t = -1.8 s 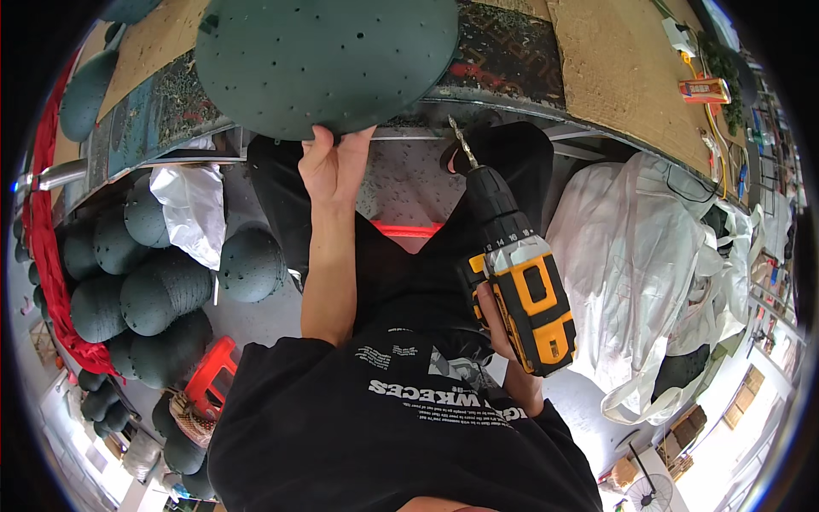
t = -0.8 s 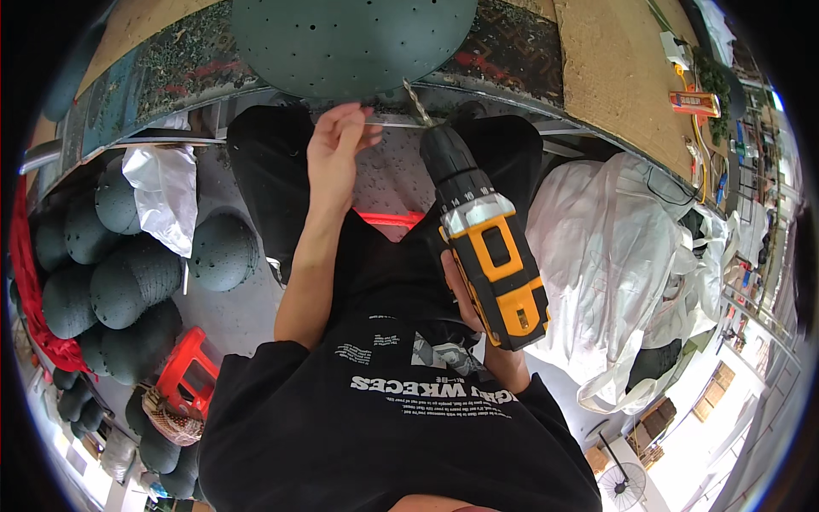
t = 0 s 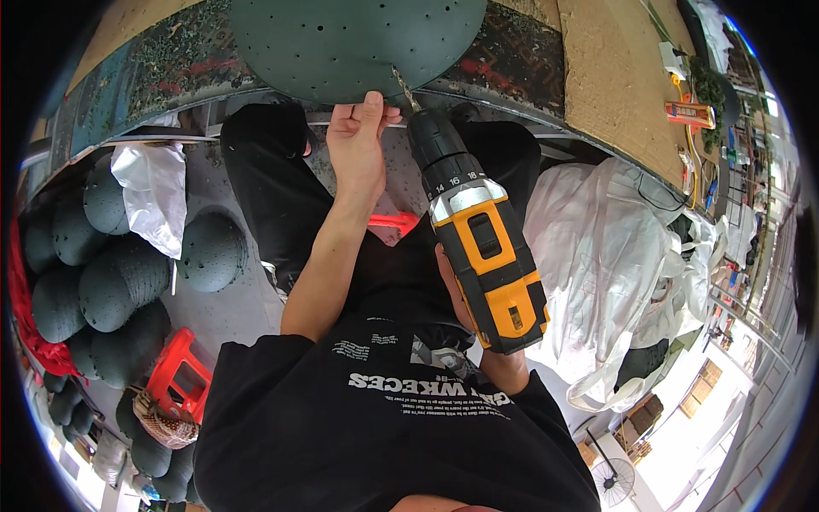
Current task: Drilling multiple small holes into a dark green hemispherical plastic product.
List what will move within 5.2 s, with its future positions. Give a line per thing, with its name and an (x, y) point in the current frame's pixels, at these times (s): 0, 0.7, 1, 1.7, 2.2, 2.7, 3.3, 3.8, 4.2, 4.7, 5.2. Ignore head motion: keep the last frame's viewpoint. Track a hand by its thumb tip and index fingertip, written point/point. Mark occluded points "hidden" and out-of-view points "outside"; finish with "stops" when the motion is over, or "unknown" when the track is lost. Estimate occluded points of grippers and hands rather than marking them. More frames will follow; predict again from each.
yellow and black cordless drill: (479, 238) (434, 196) (454, 210) (559, 275) (551, 277) (530, 263) (494, 257) (489, 258) (462, 218) (478, 267) (530, 298)
dark green perforated plastic dome: (357, 31) (359, 29) (371, 32) (369, 26) (386, 28) (384, 33) (388, 33) (386, 36) (388, 41) (385, 41) (372, 16)
left hand: (373, 94)/(373, 86) (380, 103)/(376, 93) (386, 103)/(383, 97) (358, 94)/(366, 60) (278, 85)/(302, 41) (278, 72)/(271, 78) (377, 107)/(388, 105) (379, 107)/(382, 106) (386, 117)/(383, 109) (377, 109)/(376, 101) (325, 81)/(334, 40)
right hand: (435, 252)/(450, 223) (419, 226)/(449, 192) (425, 256)/(456, 219) (517, 290)/(527, 264) (511, 285)/(523, 260) (489, 274)/(499, 251) (460, 266)/(465, 246) (454, 270)/(470, 251) (432, 239)/(455, 219) (446, 287)/(456, 270) (492, 303)/(504, 278)

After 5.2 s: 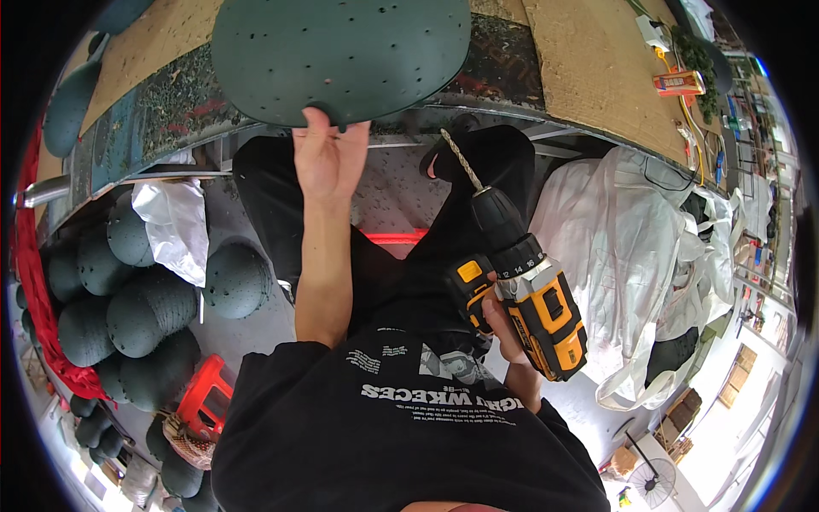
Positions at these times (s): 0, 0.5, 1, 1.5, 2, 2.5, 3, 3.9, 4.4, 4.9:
yellow and black cordless drill: (530, 292) (534, 295) (530, 281) (531, 279) (522, 270) (534, 263) (475, 232) (308, 273) (292, 258) (309, 234)
dark green perforated plastic dome: (340, 46) (351, 45) (352, 49) (356, 47) (349, 56) (302, 67) (169, 376) (231, 293) (225, 287) (223, 289)
left hand: (306, 111)/(309, 73) (260, 114)/(272, 77) (270, 112)/(278, 77) (245, 101)/(268, 67) (248, 102)/(266, 74) (186, 157)/(199, 111) (188, 444)/(176, 417) (236, 336)/(247, 327) (236, 276)/(232, 270) (217, 293)/(216, 293)
right hand: (493, 301)/(500, 274) (497, 299)/(500, 276) (488, 292)/(497, 262) (495, 285)/(503, 260) (485, 283)/(487, 260) (491, 273)/(500, 246) (446, 255)/(438, 226) (315, 305)/(311, 272) (302, 291)/(299, 260) (313, 270)/(316, 235)

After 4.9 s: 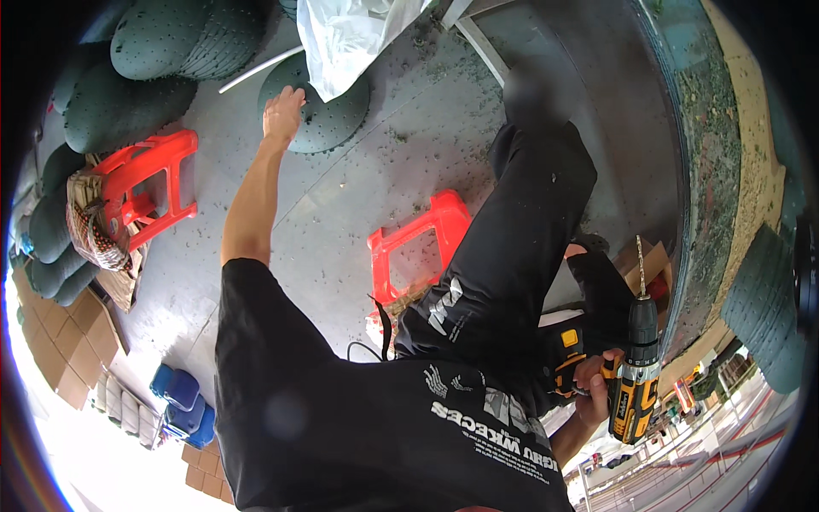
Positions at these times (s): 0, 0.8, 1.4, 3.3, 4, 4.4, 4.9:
yellow and black cordless drill: (630, 374) (613, 369) (641, 413) (667, 406) (670, 412) (659, 431) (612, 392)
dark green perforated plastic dome: hidden hidden hidden hidden (726, 299) (713, 259) (704, 258)
right hand: (596, 375)/(608, 348) (579, 372)/(594, 347) (624, 404)/(638, 396) (673, 392)/(671, 388) (675, 395)/(682, 393) (663, 413)/(672, 409) (601, 381)/(618, 376)

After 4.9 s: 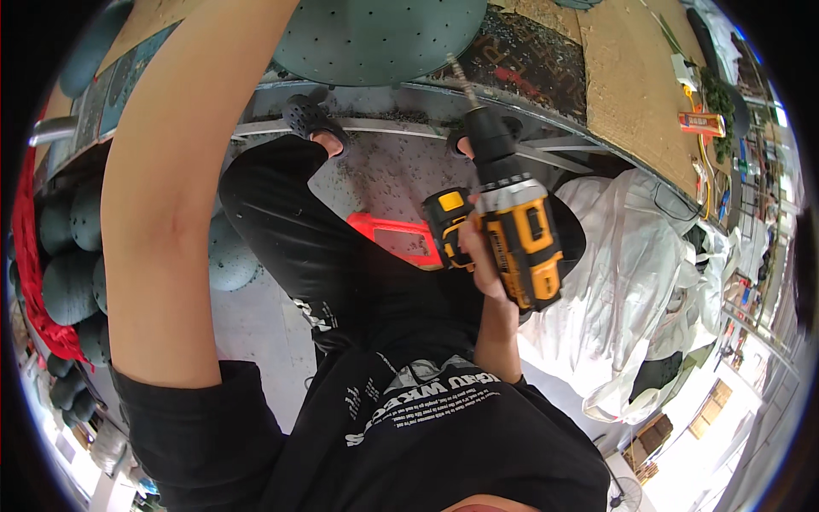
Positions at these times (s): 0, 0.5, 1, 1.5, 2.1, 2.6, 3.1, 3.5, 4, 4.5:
yellow and black cordless drill: (512, 220) (498, 241) (514, 253) (502, 240) (484, 204) (483, 203) (458, 175) (464, 161) (488, 196) (525, 207)
right hand: (475, 226)/(485, 199) (467, 251)/(474, 231) (479, 261)/(486, 240) (467, 247)/(474, 229) (448, 217)/(453, 199) (449, 214)/(456, 195) (437, 201)/(450, 164) (440, 194)/(448, 166) (459, 220)/(461, 209) (488, 225)/(495, 203)

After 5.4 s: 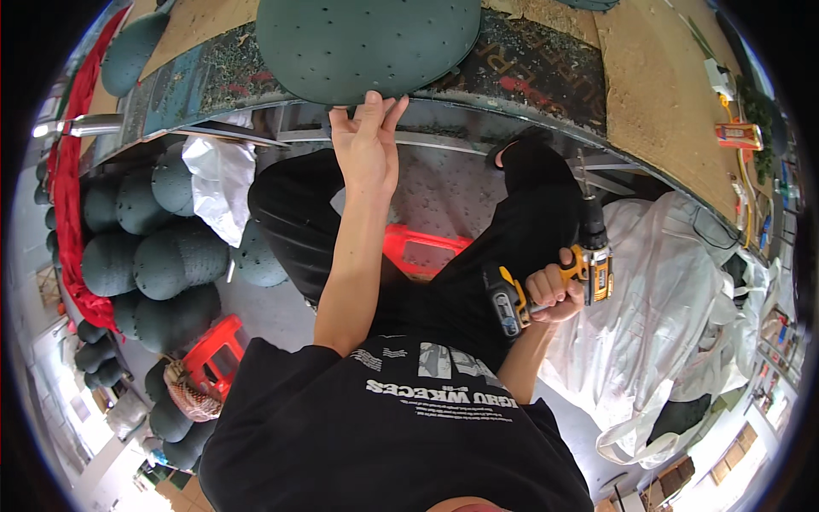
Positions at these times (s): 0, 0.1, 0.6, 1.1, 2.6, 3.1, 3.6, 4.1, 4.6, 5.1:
left hand: (372, 93)/(364, 88) (365, 86)/(356, 76) (350, 91)/(360, 78) (356, 227)/(349, 221) (344, 297)/(350, 280) (341, 309)/(342, 298) (336, 304)/(335, 298) (351, 268)/(354, 265) (355, 277)/(354, 270) (358, 286)/(359, 271)

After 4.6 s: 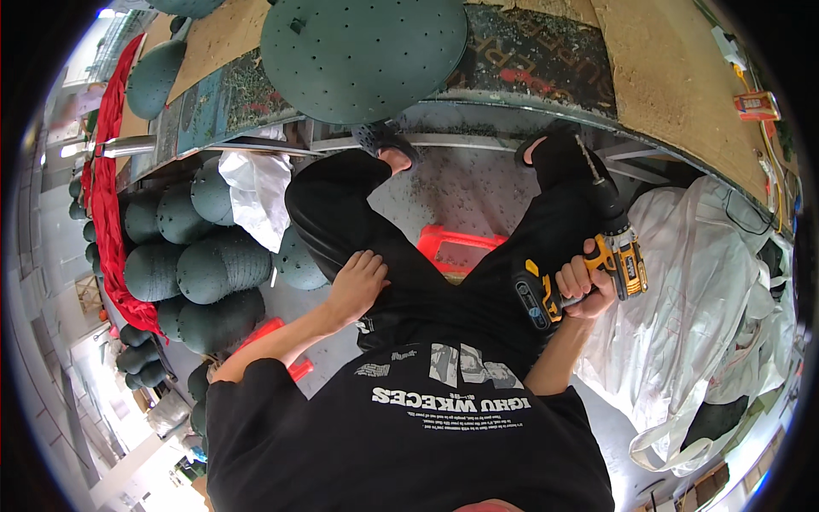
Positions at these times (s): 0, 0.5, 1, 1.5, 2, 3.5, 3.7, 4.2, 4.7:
yellow and black cordless drill: (610, 256) (606, 248) (601, 245) (601, 244) (598, 249) (480, 198) (477, 199) (441, 185) (377, 126)
dark green perforated plastic dome: (363, 49) (363, 49) (363, 49) (363, 49) (363, 49) (347, 53) (348, 54) (347, 54) (355, 52)
left hand: (385, 277)/(384, 270) (389, 286)/(388, 271) (382, 301)/(389, 283) (376, 319)/(379, 307) (380, 299)/(388, 289) (400, 112)/(388, 99) (398, 112)/(388, 100) (395, 108)/(389, 101) (409, 104)/(405, 97)
right hand: (598, 272)/(589, 245) (594, 268)/(583, 238) (591, 266)/(578, 237) (590, 267)/(579, 240) (585, 269)/(576, 240) (431, 237)/(429, 204) (435, 232)/(431, 211) (412, 250)/(422, 180) (396, 186)/(390, 121)

